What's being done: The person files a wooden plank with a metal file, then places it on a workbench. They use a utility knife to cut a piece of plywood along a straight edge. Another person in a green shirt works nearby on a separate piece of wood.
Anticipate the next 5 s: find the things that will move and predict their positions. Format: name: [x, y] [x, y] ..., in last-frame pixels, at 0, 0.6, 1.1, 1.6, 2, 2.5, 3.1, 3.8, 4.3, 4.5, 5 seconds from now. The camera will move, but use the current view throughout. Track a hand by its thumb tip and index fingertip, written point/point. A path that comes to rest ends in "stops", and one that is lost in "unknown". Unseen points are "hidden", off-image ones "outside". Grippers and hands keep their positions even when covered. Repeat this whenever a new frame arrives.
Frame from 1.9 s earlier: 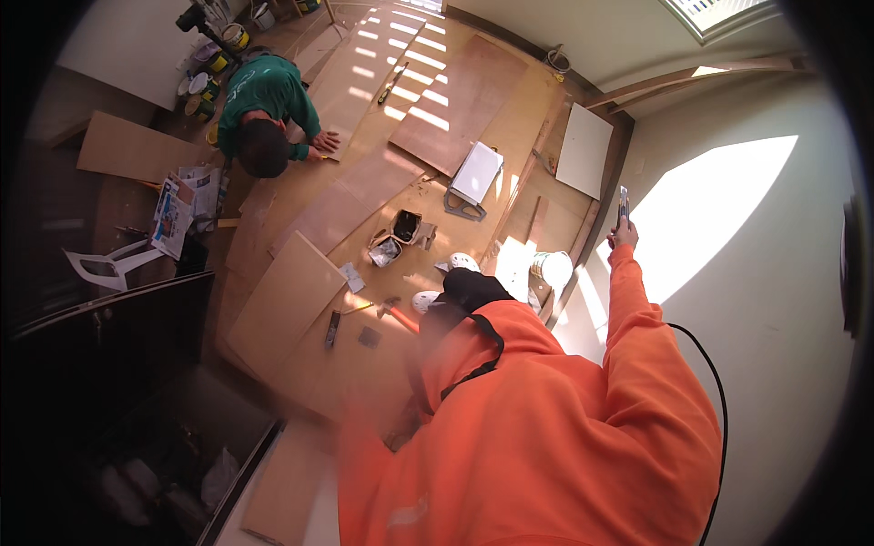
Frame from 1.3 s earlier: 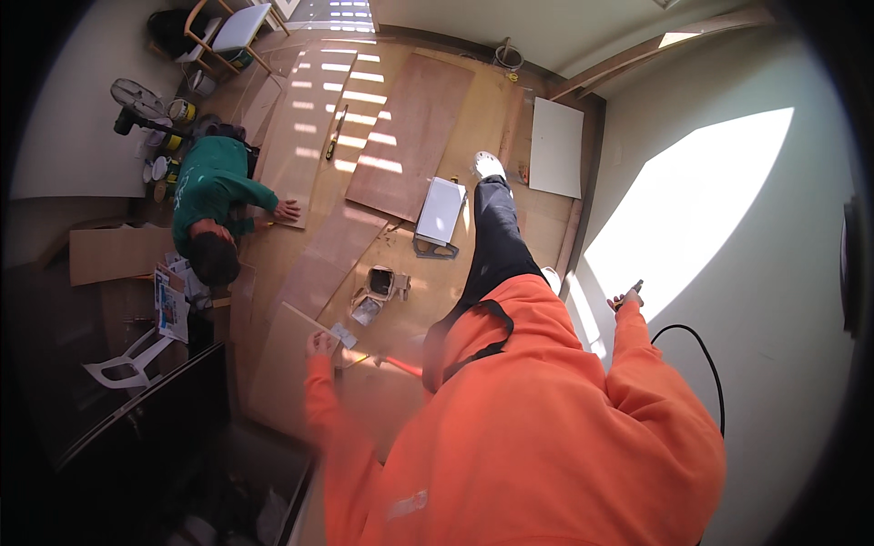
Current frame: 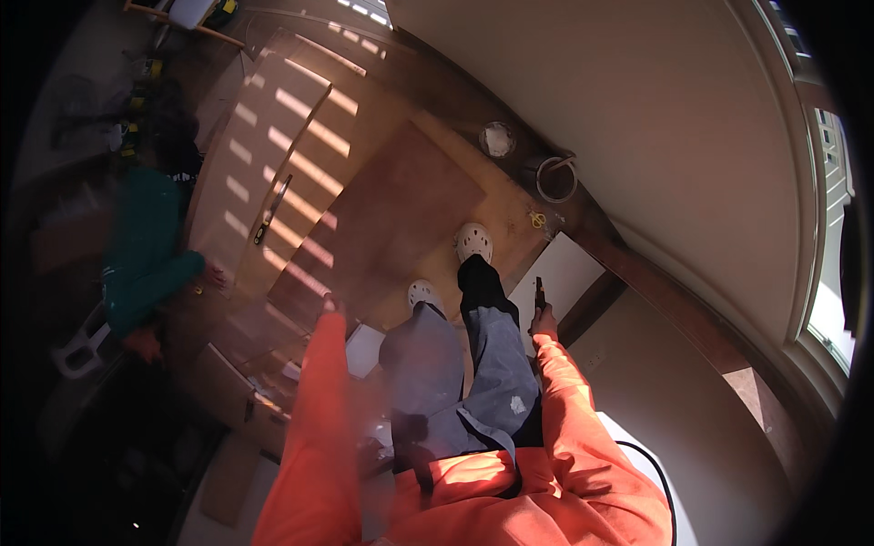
black and yellow utility knife: [539, 299] [457, 147] [429, 132] [431, 131] [424, 133] [424, 133] [451, 161] [476, 185] [500, 212] [505, 219] [495, 187]
left hand: [341, 300]/[335, 297] [401, 135]/[392, 130] stops
right hand: [536, 308]/[542, 307] [458, 154]/[461, 151] [431, 138]/[433, 128] [432, 138]/[436, 131] [426, 139]/[431, 133] [426, 140]/[431, 134] [451, 167]/[456, 161] [477, 193]/[481, 185] [501, 219]/[504, 212] [506, 226]/[509, 218] [489, 190]/[494, 181]

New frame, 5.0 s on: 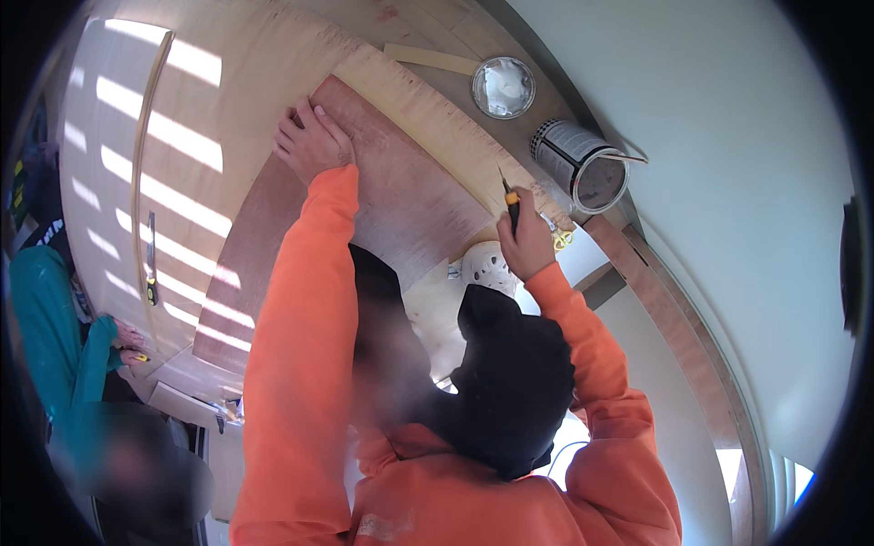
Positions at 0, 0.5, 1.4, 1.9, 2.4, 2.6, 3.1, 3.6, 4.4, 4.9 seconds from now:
black and yellow utility knife: [513, 209] [405, 97] [361, 89] [365, 85] [391, 66] [395, 62] [399, 106] [370, 86] [356, 92] [366, 95]
left hand: [319, 109]/[303, 100] [325, 111]/[312, 99] [312, 114]/[296, 104] [320, 110]/[306, 112] [347, 102]/[327, 92] [354, 95]/[336, 85] [325, 110]/[314, 110] [313, 113]/[298, 106] stops
right hand: [502, 216]/[512, 196] [386, 99]/[397, 98] [361, 96]/[368, 85] [363, 94]/[370, 81] [382, 74]/[385, 60] [388, 76]/[390, 63] [395, 116]/[396, 96] [367, 93]/[372, 81] [356, 97]/[361, 85] [367, 105]/[373, 94]

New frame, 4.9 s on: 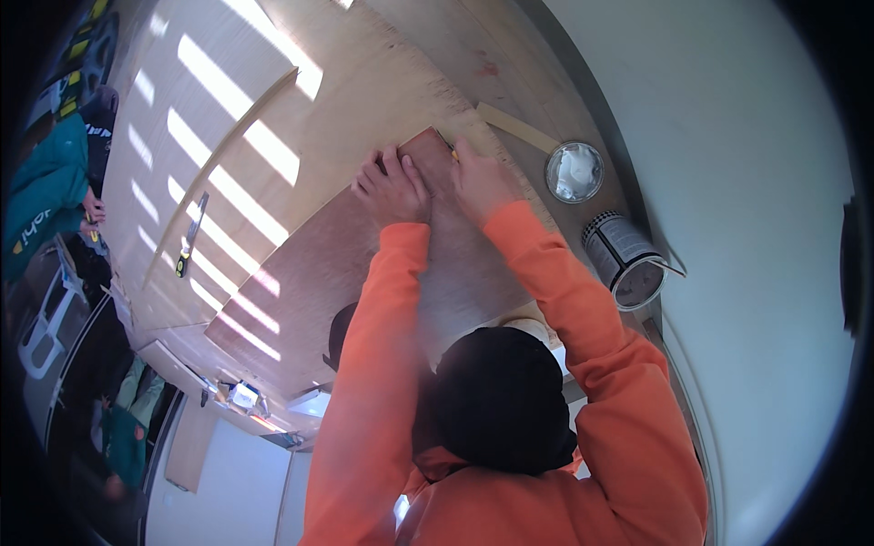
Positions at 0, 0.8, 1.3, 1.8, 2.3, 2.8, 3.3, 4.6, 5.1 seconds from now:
black and yellow utility knife: [456, 156] [500, 211] [451, 146] [448, 148] [499, 221] [511, 229] [458, 146] [451, 147] [492, 210]
right hand: [456, 167]/[463, 155] [495, 218]/[503, 210] [452, 155]/[461, 148] [448, 158]/[459, 149] [496, 231]/[505, 220] [503, 237]/[515, 230] [455, 154]/[464, 143] [451, 154]/[462, 147] [489, 217]/[498, 207]

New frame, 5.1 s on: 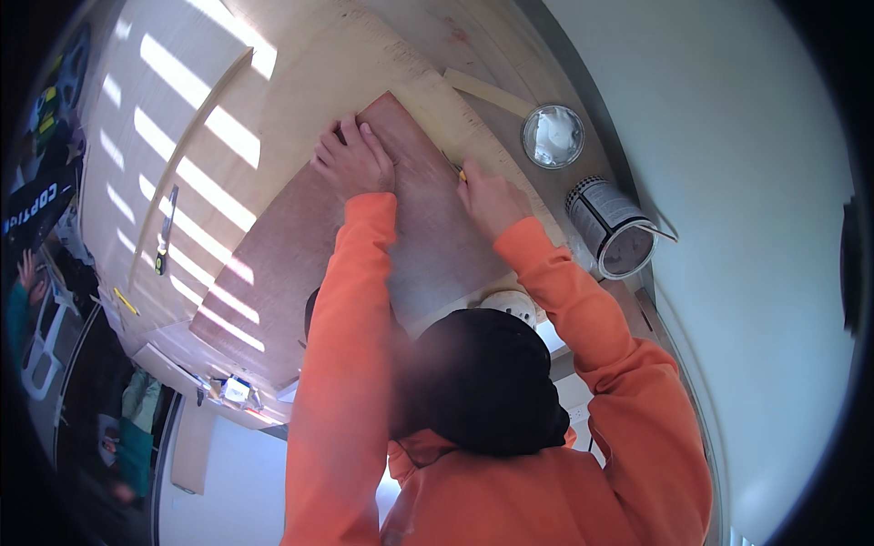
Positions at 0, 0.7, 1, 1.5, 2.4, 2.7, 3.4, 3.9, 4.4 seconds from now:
black and yellow utility knife: [463, 177] [439, 124] [416, 109] [415, 108] [493, 206] [515, 189] [477, 152] [452, 133] [434, 113]
right hand: [460, 184]/[469, 173] [433, 130]/[445, 124] [413, 113]/[423, 107] [412, 115]/[421, 105] [489, 210]/[499, 200] [507, 190]/[513, 175] [465, 149]/[464, 159] [442, 136]/[451, 139] [429, 127]/[439, 113]

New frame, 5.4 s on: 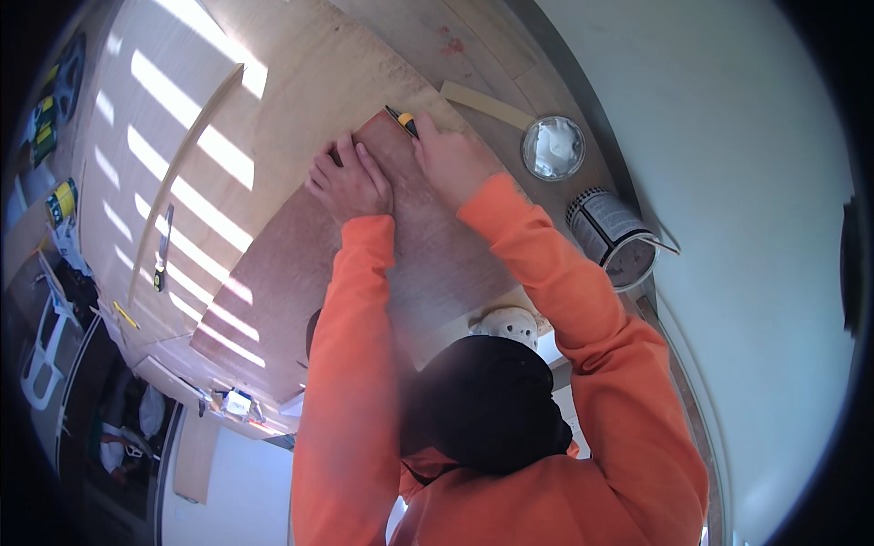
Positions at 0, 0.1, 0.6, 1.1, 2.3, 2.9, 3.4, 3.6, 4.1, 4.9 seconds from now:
black and yellow utility knife: [412, 128] [410, 129] [460, 187] [429, 134] [467, 200] [424, 124] [460, 105] [446, 115] [414, 124] [477, 205]
right hand: [416, 144]/[427, 132] [415, 144]/[426, 132] [462, 199]/[467, 183] [425, 144]/[437, 126] [466, 210]/[477, 198] [420, 132]/[431, 117] [448, 109]/[457, 105] [436, 122]/[447, 115] [411, 132]/[425, 125] [476, 219]/[484, 204]

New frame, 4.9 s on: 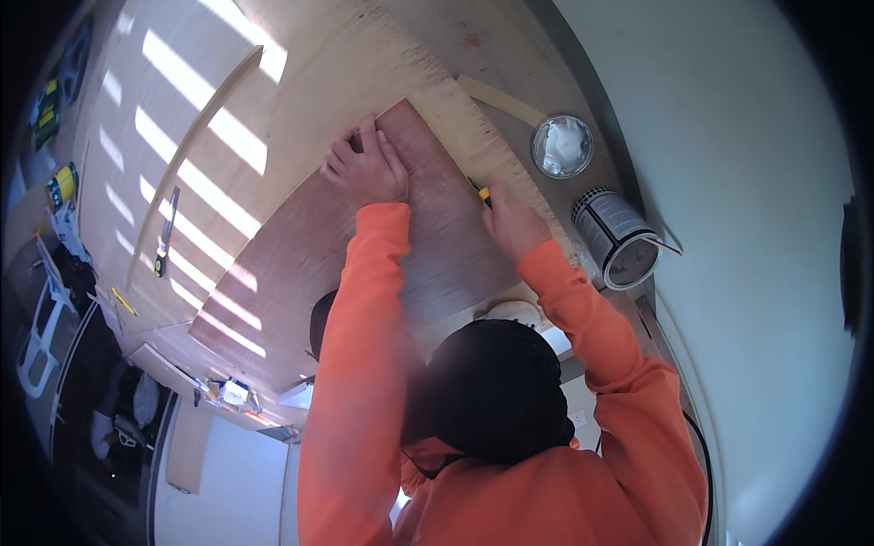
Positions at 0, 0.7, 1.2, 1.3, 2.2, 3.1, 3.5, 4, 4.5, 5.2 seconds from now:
black and yellow utility knife: [488, 199] [457, 122] [510, 121] [523, 134] [537, 172] [440, 125] [431, 119] [482, 195] [516, 119] [528, 123]
left hand: [378, 135]/[369, 117] [376, 136]/[367, 116] [374, 139]/[365, 117] [373, 139]/[364, 117] [376, 145]/[363, 123] [363, 100]/[339, 60] [365, 98]/[340, 59] [364, 100]/[339, 59] [382, 103]/[345, 61] [411, 91]/[360, 55]
right hand: [486, 212]/[495, 198] [456, 135]/[466, 118] [497, 119]/[501, 113] [512, 133]/[520, 123] [526, 172]/[540, 156] [436, 135]/[450, 125] [435, 133]/[444, 124] [484, 206]/[490, 191] [500, 132]/[522, 88] [519, 129]/[529, 98]

